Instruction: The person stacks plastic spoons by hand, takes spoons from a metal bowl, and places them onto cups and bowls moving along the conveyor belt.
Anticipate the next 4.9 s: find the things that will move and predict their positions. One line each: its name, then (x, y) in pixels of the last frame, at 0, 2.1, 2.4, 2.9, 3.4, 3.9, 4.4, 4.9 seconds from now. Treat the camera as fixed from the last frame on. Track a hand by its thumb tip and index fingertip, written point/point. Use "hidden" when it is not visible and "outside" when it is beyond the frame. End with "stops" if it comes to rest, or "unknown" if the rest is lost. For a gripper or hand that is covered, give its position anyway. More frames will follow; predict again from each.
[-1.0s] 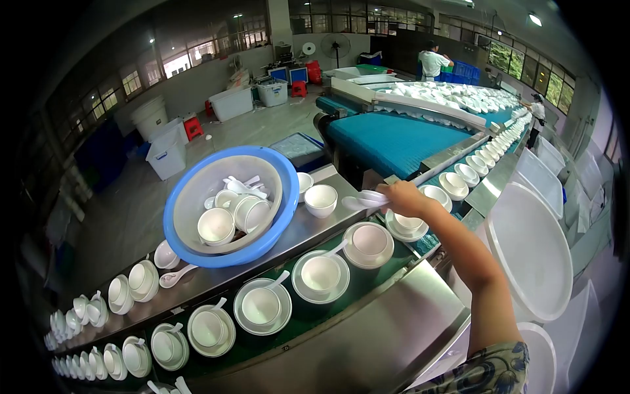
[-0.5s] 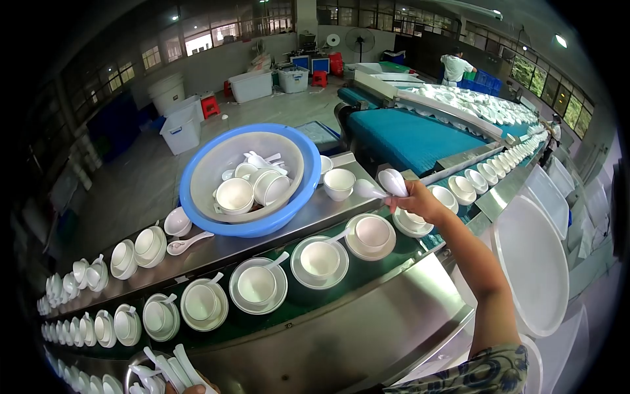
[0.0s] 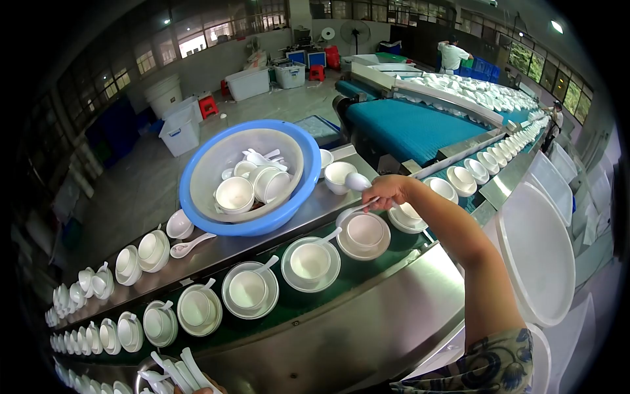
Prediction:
large stack of white plastic spoons: (183, 374) (192, 354) (221, 345) (243, 329) (250, 320) (286, 296) (194, 346) outside
few white plastic spoons: (358, 185) (429, 158) (427, 172) (434, 175) (452, 147) hidden hidden hidden
left hand: (203, 387)/(203, 377) (233, 383)/(225, 366) (250, 376)/(240, 356) (276, 362)/(264, 339) (289, 358)/(277, 333) (323, 333)/(308, 313) (204, 343)/(201, 326) outside/(118, 382)
right hand: (362, 203)/(365, 210) (436, 165)/(438, 165) (436, 172)/(433, 170) (438, 178)/(434, 177) (458, 155)/(458, 156) (459, 164)/(455, 165) (375, 244)/(366, 237) outside

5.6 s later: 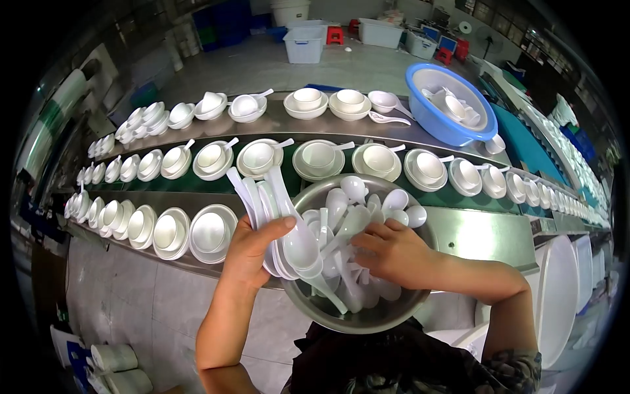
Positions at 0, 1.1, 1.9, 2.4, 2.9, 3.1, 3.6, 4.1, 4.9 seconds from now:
large stack of white plastic spoons: (281, 227) (356, 245) (348, 208) (351, 218) (355, 229) (356, 233) (340, 225) (311, 217) (313, 218)
white plastic spoon: hidden (386, 246) (417, 203) (393, 217) (370, 229) (361, 234) (352, 224) (321, 214) (323, 216)
left hand: (289, 220)/(289, 208) (373, 234)/(370, 225) (353, 236)/(352, 219) unknown
right hand: (379, 268)/(366, 258) (426, 225)/(422, 223) (421, 167)/(422, 163) unknown

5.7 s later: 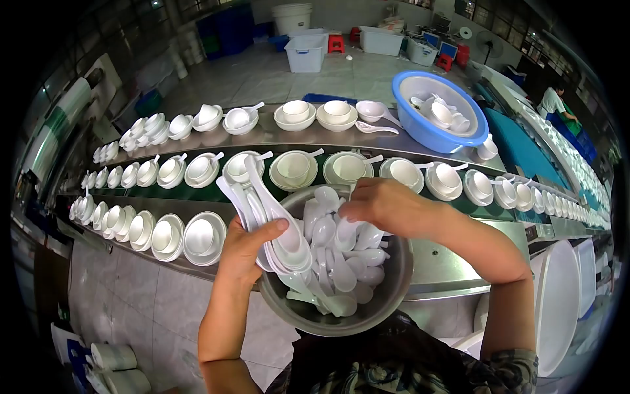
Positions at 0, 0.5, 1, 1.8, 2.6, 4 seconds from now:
large stack of white plastic spoons: (274, 225) (262, 230) (250, 236) (245, 242) (239, 248) (223, 243)
small bunch of white plastic spoons: (346, 230) (350, 225) (343, 218) (332, 206) (340, 233) (330, 273)
white plastic spoon: (281, 219) (269, 223) (258, 228) hidden hidden hidden
right hand: (362, 217)/(350, 211) (365, 235)/(355, 229) (355, 271)/(345, 270) (339, 231)/(349, 213) (360, 228)/(347, 221) (346, 247)/(337, 234)

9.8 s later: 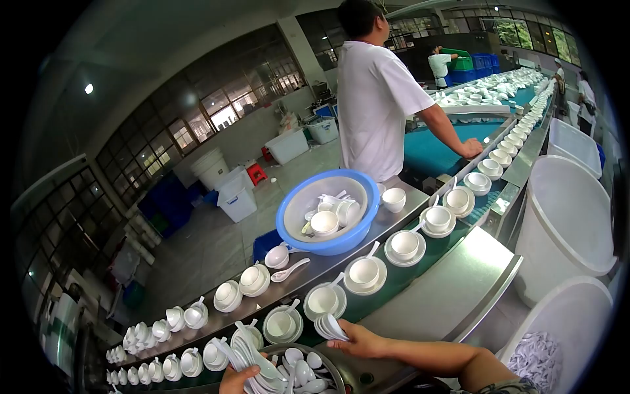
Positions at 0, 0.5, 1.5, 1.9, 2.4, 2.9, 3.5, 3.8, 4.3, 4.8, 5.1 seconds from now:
large stack of white plastic spoons: (254, 366) (222, 369) (276, 343) (276, 345) (271, 346) (264, 363) (268, 372) (268, 369) (274, 369) (287, 358) (288, 357)
small bunch of white plastic spoons: (331, 328) (325, 348) (329, 344) (336, 320) (338, 310) (335, 317) (342, 330) (389, 320) (455, 244) (434, 198) (421, 210)
left hand: (257, 369)/(249, 353) (215, 367)/(218, 361) (282, 350)/(287, 333) (282, 350)/(286, 332) (280, 349)/(282, 331) (273, 369)/(275, 349) (277, 379)/(279, 360) (276, 378)/(281, 361) (280, 377)/(279, 357) (296, 367)/(291, 346) (301, 366)/(293, 346)
right hand: (328, 345)/(329, 331) (322, 368)/(318, 363) (330, 360)/(331, 360) (335, 334)/(338, 326) (339, 323)/(347, 316) (337, 328)/(345, 321) (352, 339)/(356, 326) (401, 322)/(400, 315) (470, 243)/(461, 236) (439, 193)/(435, 191) (424, 204)/(420, 204)

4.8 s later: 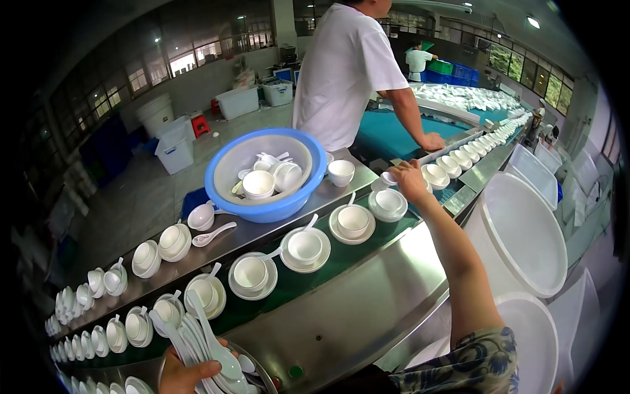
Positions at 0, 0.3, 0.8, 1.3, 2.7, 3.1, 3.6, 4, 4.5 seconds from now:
large stack of white plastic spoons: (205, 353) (206, 351) (211, 345) (215, 345) (200, 350) (204, 350) (199, 354) (187, 361) (177, 371)
small bunch of white plastic spoons: (388, 180) (370, 190) (370, 177) (356, 191) (364, 174) (334, 195) (315, 213) (327, 197) (271, 223)
left hand: (216, 367)/(209, 336) (222, 364)/(212, 336) (227, 361)/(221, 335) (230, 363)/(224, 335) (215, 366)/(210, 342) (224, 367)/(217, 339) (217, 372)/(208, 348) (202, 377)/(190, 349) (189, 383)/(177, 355)
right hand: (395, 177)/(391, 174) (375, 185)/(371, 184) (378, 180)/(367, 170) (362, 188)/(356, 184) (359, 183)/(369, 180) (343, 200)/(339, 189) (329, 210)/(323, 208) (341, 192)/(332, 189) (286, 230)/(282, 224)

